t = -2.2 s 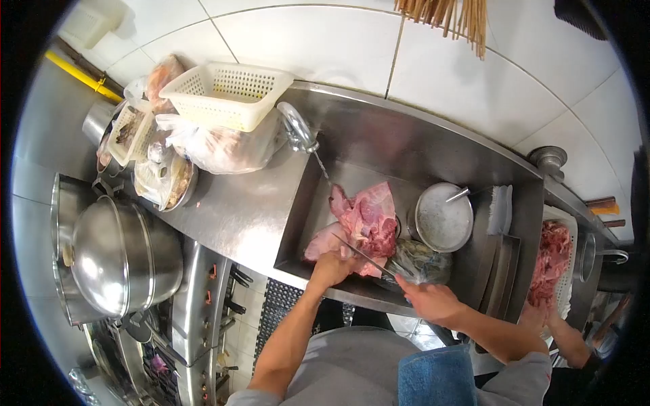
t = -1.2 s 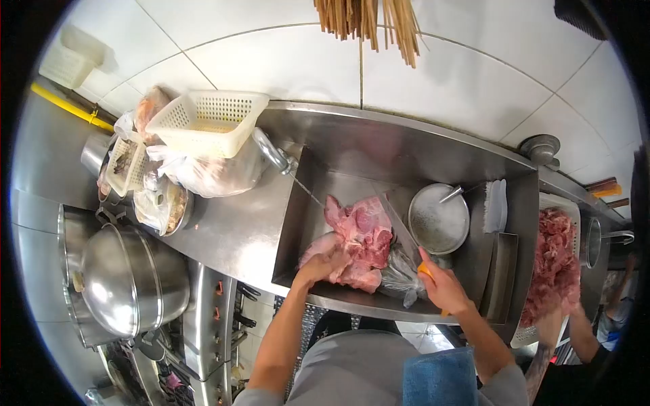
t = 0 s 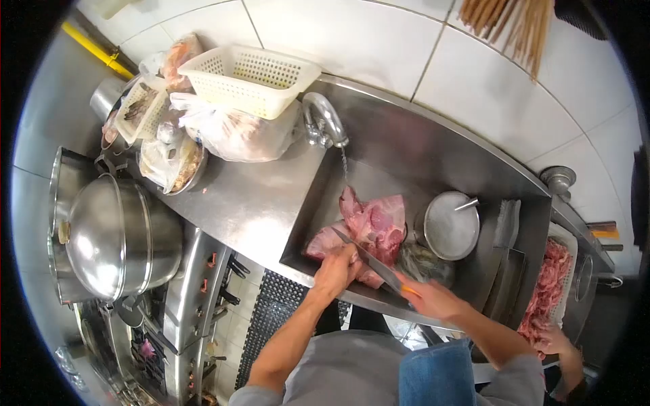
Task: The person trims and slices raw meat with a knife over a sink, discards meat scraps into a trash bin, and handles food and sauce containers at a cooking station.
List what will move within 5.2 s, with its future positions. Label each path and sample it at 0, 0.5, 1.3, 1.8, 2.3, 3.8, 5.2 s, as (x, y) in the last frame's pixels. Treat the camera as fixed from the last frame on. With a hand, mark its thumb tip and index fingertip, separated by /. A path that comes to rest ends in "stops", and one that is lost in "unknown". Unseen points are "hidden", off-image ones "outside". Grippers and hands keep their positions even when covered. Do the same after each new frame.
large knife with orange handle: (382, 270) (363, 256) (421, 301) (417, 284) (386, 266) (379, 247) (398, 268)
large raw meat cut with skin: (335, 247) (335, 246) (349, 245) (346, 246) (338, 250) (340, 253) (339, 248)
left hand: (356, 263)/(352, 257) (351, 255)/(345, 254) (335, 248)/(327, 226) (342, 248)/(334, 231) (350, 254)/(344, 243) (369, 278)/(362, 267) (364, 265)/(354, 265)
right hand: (406, 298)/(397, 272) (375, 278)/(371, 255) (445, 333)/(436, 309) (442, 311)/(443, 292) (403, 296)/(408, 280) (394, 269)/(398, 256) (410, 298)/(419, 288)

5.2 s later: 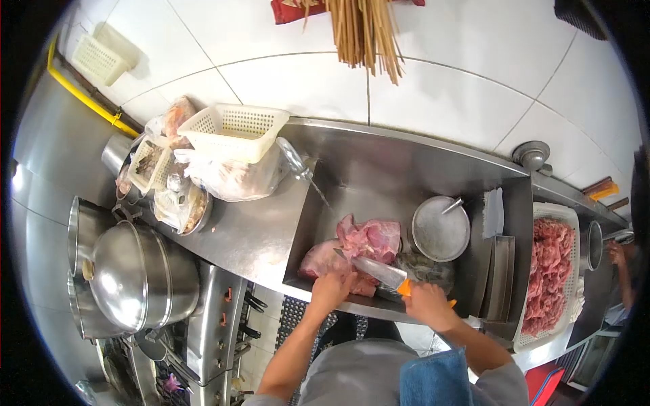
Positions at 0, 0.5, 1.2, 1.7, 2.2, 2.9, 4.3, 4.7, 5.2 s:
large knife with orange handle: (388, 275) (387, 267) (372, 252) (377, 255) (382, 254) (372, 240) (378, 270) (371, 273) (408, 262)
left hand: (355, 276)/(347, 278) (353, 284)/(349, 287) (356, 287)/(350, 291) (363, 293)/(354, 297) (366, 296)/(363, 297) (341, 297)/(338, 298) (330, 245)/(329, 248) (340, 246)/(340, 247) (326, 258)/(317, 241)
right hand: (404, 300)/(412, 290) (399, 287)/(405, 280) (385, 270)/(391, 262) (383, 272)/(390, 263) (392, 272)/(398, 265) (382, 257)/(389, 252) (393, 288)/(388, 271) (383, 288)/(376, 269) (420, 287)/(419, 268)

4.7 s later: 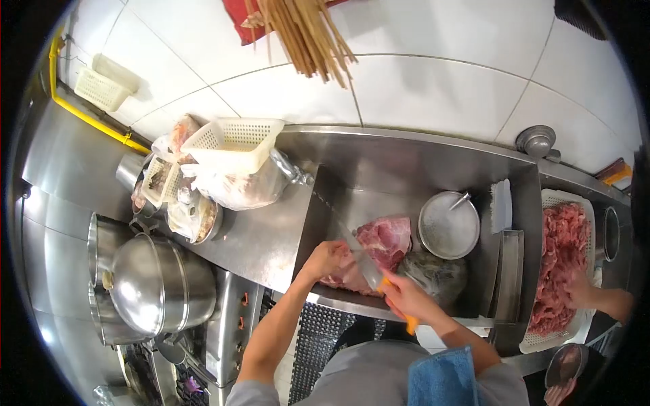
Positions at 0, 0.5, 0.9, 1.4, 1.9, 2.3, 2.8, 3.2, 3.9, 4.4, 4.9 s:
large knife with orange handle: (373, 274) (412, 262) (429, 273) (451, 271) (452, 277) (434, 257) (324, 274) (266, 275) (250, 288) (251, 299) (258, 289)
large raw meat cut with skin: (347, 272) (343, 267) (352, 267) (349, 265) (355, 266) (303, 239) (255, 254) (243, 258) (241, 267) (246, 267) (244, 273)
left hand: (344, 248)/(345, 249) (329, 261)/(320, 245) (333, 270)/(329, 266) (352, 280)/(363, 269) (352, 266)/(354, 261) (280, 234)/(280, 231) (228, 247)/(235, 245) (235, 255)/(234, 247) (235, 259)/(244, 258) (241, 259)/(250, 261) (236, 259)/(245, 260)
right hand: (384, 289)/(378, 270) (423, 288)/(423, 268) (436, 299)/(438, 279) (454, 299)/(458, 281) (454, 306)/(460, 287) (445, 291)/(447, 271) (352, 308)/(346, 280) (280, 302)/(279, 277) (257, 321)/(261, 304) (251, 329)/(258, 314) (263, 314)/(268, 294)

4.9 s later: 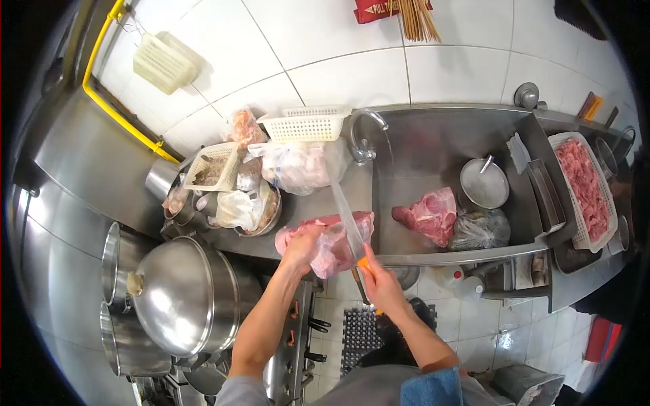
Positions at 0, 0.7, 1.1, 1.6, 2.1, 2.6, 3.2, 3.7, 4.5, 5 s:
large knife with orange handle: (355, 242) (352, 251) (350, 267) (361, 273) (359, 252) (323, 232) (343, 250) (389, 240) (376, 234) (334, 210)
large raw meat cut with skin: (329, 240) (333, 235) (335, 232) (328, 235) (322, 233) (317, 233) (318, 234) (327, 212) (326, 219) (322, 223)
left hand: (321, 224)/(329, 226) (322, 221)/(330, 225) (324, 222)/(331, 232) (308, 229)/(316, 231) (318, 225)/(303, 232) (296, 235)/(301, 239) (289, 240)/(293, 239) (317, 209)/(319, 212) (303, 201)/(305, 200) (301, 213)/(302, 205)
right hand: (362, 271)/(368, 244) (375, 285)/(373, 260) (361, 298)/(364, 271) (377, 309)/(379, 285) (379, 284)/(376, 259) (348, 252)/(339, 229) (378, 269)/(363, 249) (414, 271)/(408, 247) (401, 262)/(393, 240) (353, 240)/(350, 213)

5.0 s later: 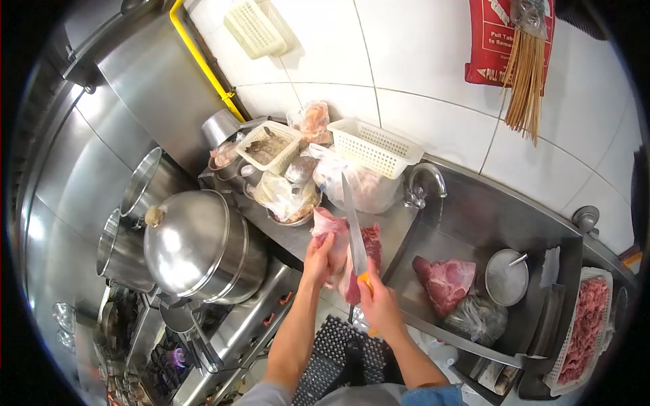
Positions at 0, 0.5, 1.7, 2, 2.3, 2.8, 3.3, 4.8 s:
large knife with orange handle: (359, 250) (350, 237) (341, 271) (341, 284) (338, 292) (341, 296) (353, 287) (357, 301)
left hand: (331, 233)/(335, 225) (327, 229)/(331, 223) (325, 234)/(330, 229) (323, 226)/(328, 223) (315, 227)/(320, 224) (324, 218)/(330, 215) (322, 271)/(313, 256) (322, 264)/(314, 242)
right hand: (361, 284)/(371, 259) (351, 272)/(361, 248) (341, 296)/(351, 272) (342, 309)/(352, 287) (337, 323)/(347, 303) (339, 330)/(351, 311) (355, 319)/(365, 299) (354, 336)/(367, 319)

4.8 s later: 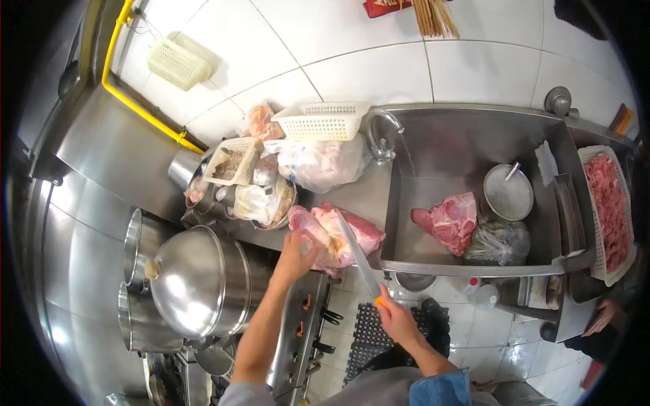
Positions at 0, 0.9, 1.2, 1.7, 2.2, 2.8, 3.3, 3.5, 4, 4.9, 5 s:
large knife with orange handle: (366, 271) (349, 246) (349, 257) (366, 265) (346, 241) (349, 277) (357, 268) (358, 266) (338, 249) (356, 263) (353, 264)
left hand: (318, 248)/(302, 231) (322, 244)/(322, 230) (326, 240)/(326, 227) (315, 244)/(318, 228) (315, 246)/(318, 234) (309, 239)/(313, 228) (326, 256)/(326, 260) (320, 253)/(319, 251) (314, 250)/(318, 239) (308, 256)/(310, 244) (308, 259)/(313, 248)
right hand: (378, 307)/(383, 284) (360, 273)/(361, 246) (361, 290)/(364, 265) (382, 297)/(384, 273) (359, 270)/(360, 245) (363, 307)/(364, 285) (376, 301)/(376, 277) (378, 298)/(378, 275) (351, 275)/(351, 250) (376, 290)/(373, 267) (374, 291)/(369, 267)

